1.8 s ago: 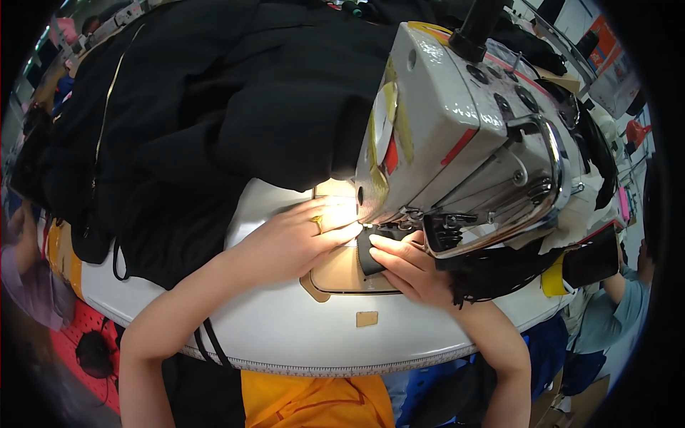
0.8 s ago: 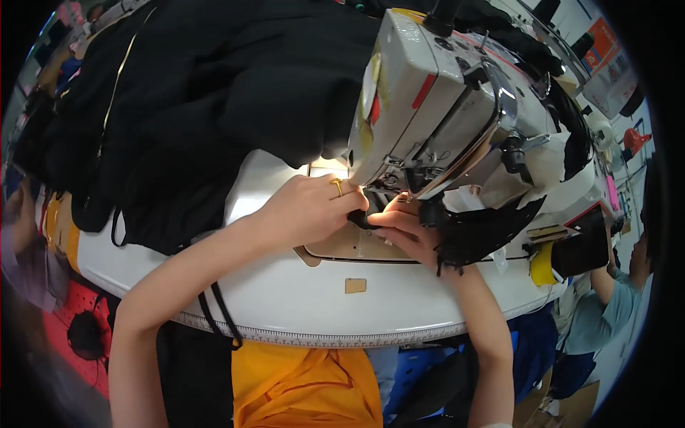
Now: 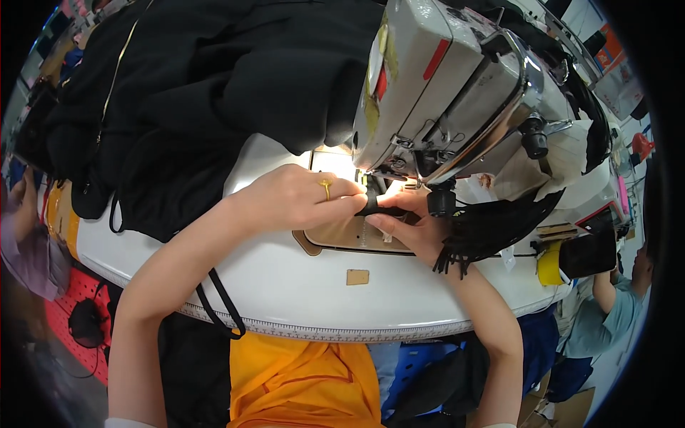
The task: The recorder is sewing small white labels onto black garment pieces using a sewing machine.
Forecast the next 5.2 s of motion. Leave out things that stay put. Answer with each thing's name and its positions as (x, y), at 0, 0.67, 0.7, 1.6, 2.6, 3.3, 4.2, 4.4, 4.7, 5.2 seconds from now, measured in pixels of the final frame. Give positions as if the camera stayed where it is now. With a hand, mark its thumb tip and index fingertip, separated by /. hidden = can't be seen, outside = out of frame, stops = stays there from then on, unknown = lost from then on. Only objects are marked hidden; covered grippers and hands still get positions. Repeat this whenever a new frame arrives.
left hand: (340, 204)/(353, 198) (348, 208)/(358, 201) (348, 208)/(358, 200) (369, 191)/(361, 183) (342, 216)/(346, 209) (337, 237)/(351, 220) (324, 228)/(344, 205) (329, 202)/(342, 189) (330, 196)/(339, 184) (343, 215)/(346, 204)
right hand: (365, 223)/(366, 211) (372, 213)/(379, 196) (373, 213)/(379, 197) (381, 187)/(380, 189) (376, 248)/(368, 214) (378, 239)/(368, 220) (397, 224)/(369, 205) (404, 207)/(385, 186) (406, 203)/(388, 186) (371, 226)/(366, 211)

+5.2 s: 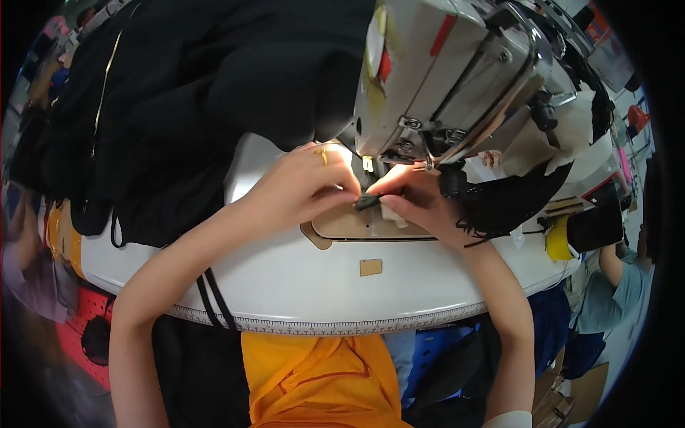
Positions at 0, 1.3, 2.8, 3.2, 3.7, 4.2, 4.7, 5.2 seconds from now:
left hand: (349, 205)/(351, 194) (364, 199)/(350, 193) (336, 198)/(353, 175) (332, 199)/(352, 183) (359, 202)/(356, 180) (365, 194)/(357, 183) (357, 206)/(356, 191) (338, 219)/(352, 211)
right hand: (378, 214)/(371, 199) (375, 208)/(375, 195) (389, 230)/(370, 202) (382, 229)/(368, 203) (376, 208)/(371, 189) (376, 194)/(371, 185) (373, 210)/(375, 197) (394, 210)/(375, 194)

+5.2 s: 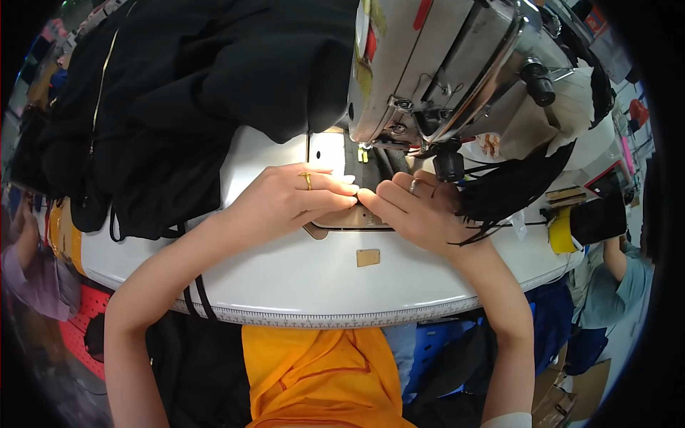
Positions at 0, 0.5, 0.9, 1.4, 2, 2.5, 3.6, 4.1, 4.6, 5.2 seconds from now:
black zippered garment: (278, 75) (273, 79) (273, 81) (269, 77) (266, 60) (248, 113) (250, 113) (252, 110) (245, 114) (247, 119)
green and blue thread snips: hidden hidden hidden hidden hidden hidden (417, 215) hidden hidden (386, 212)
left hand: (334, 209)/(348, 201) (339, 204)/(346, 194) (330, 206)/(352, 185) (325, 184)/(343, 168) (333, 126)/(352, 118) (292, 208)/(310, 178) (319, 242)/(342, 206) (309, 238)/(345, 205) (311, 238)/(344, 204) (304, 239)/(341, 202)
right hand: (392, 200)/(372, 184) (381, 215)/(367, 203) (385, 212)/(368, 194) (374, 176)/(371, 166) (396, 176)/(386, 158) (363, 214)/(345, 195) (429, 226)/(421, 207) (451, 182)/(447, 165) (490, 167)/(494, 149) (376, 221)/(380, 205)

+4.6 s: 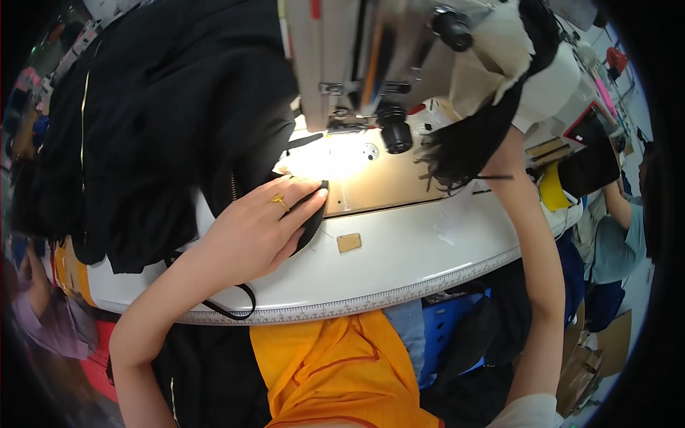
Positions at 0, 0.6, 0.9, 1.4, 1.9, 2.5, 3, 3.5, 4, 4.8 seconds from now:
black zippered garment: (214, 128) (216, 132) (216, 128) (215, 132) (214, 132) (220, 122) (231, 118) (230, 113) (207, 132) (184, 143)
green and blue thread snips: hidden (367, 193) (349, 190) (345, 189) (356, 190) (344, 171) (350, 161) (343, 161) hidden hidden
left hand: (295, 233)/(320, 195) (288, 235)/(317, 194) (279, 234)/(317, 196) (277, 237)/(316, 196) (283, 237)/(314, 197) (295, 216)/(327, 181) (303, 210)/(322, 168) (309, 203)/(317, 170) (347, 200)/(328, 173) (233, 183)/(245, 155)
right hand: (464, 135)/(466, 117) (354, 207)/(356, 191) (346, 205)/(348, 192) (350, 206)/(352, 195) (349, 202)/(348, 190) (352, 189)/(349, 178) (371, 173)/(369, 163) (362, 187)/(362, 175) unknown

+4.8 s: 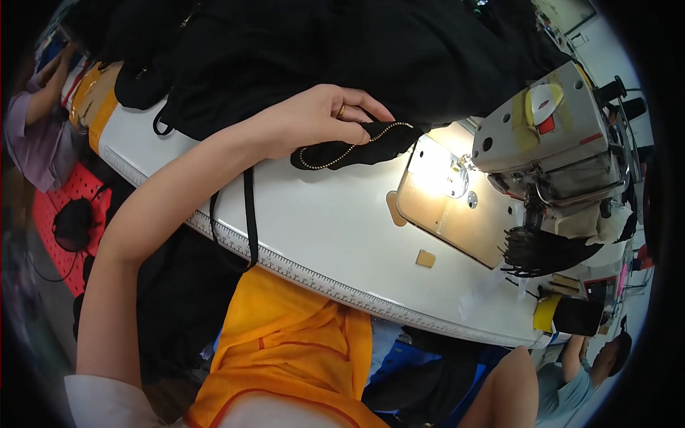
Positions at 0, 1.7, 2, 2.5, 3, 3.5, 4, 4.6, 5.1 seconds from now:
black zippered garment: (342, 70) (340, 87) (331, 76) (288, 102) (287, 107) (357, 71) (349, 80) (384, 93) (396, 76)
left hand: (366, 142)/(384, 125) (276, 142)/(310, 109) (169, 69)/(176, 68) (273, 202)/(297, 195) (325, 200)/(332, 182) (351, 179)/(352, 160) (358, 180)/(354, 168) (374, 183)/(389, 177) (403, 170)/(415, 160)
right hand: (478, 340)/(481, 312) (400, 210)/(385, 186) (480, 151)/(476, 171) (371, 307)/(353, 295) (315, 288)/(304, 251) (297, 212)/(287, 179) (406, 236)/(399, 199) (399, 247)/(396, 236) (426, 229)/(424, 209)

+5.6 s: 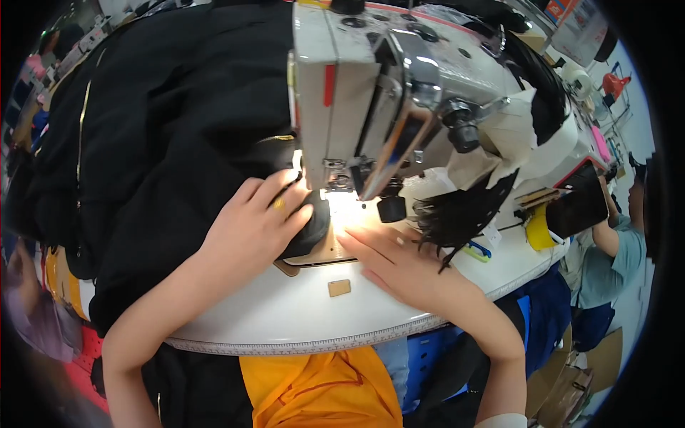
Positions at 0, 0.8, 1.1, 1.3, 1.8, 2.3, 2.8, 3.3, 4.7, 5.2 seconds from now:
black zippered garment: (209, 171) (200, 175) (204, 171) (203, 174) (207, 193) stops
thin black ribbon strip: hidden hidden (478, 189) (480, 205) (416, 290) (410, 280) (447, 302) (416, 304) (334, 322) (337, 319)
thin black ribbon strip: hidden hidden hidden hidden hidden (366, 334) (339, 426) hidden hidden hidden
left hand: (285, 228)/(302, 206) (281, 238)/(300, 218) (275, 242)/(298, 223) (285, 252)/(310, 231) (367, 340)/(369, 326) (351, 398)/(341, 389) outside outside (322, 311)/(321, 304) (327, 299)/(313, 276)
right hand: (368, 267)/(346, 236) (464, 208)/(466, 201) (480, 205)/(476, 200) (469, 244)/(467, 239) (369, 349)/(372, 344) (379, 348)/(378, 341) (456, 295)/(462, 282) (424, 292)/(445, 257) (328, 341)/(359, 272) (335, 345)/(364, 282)

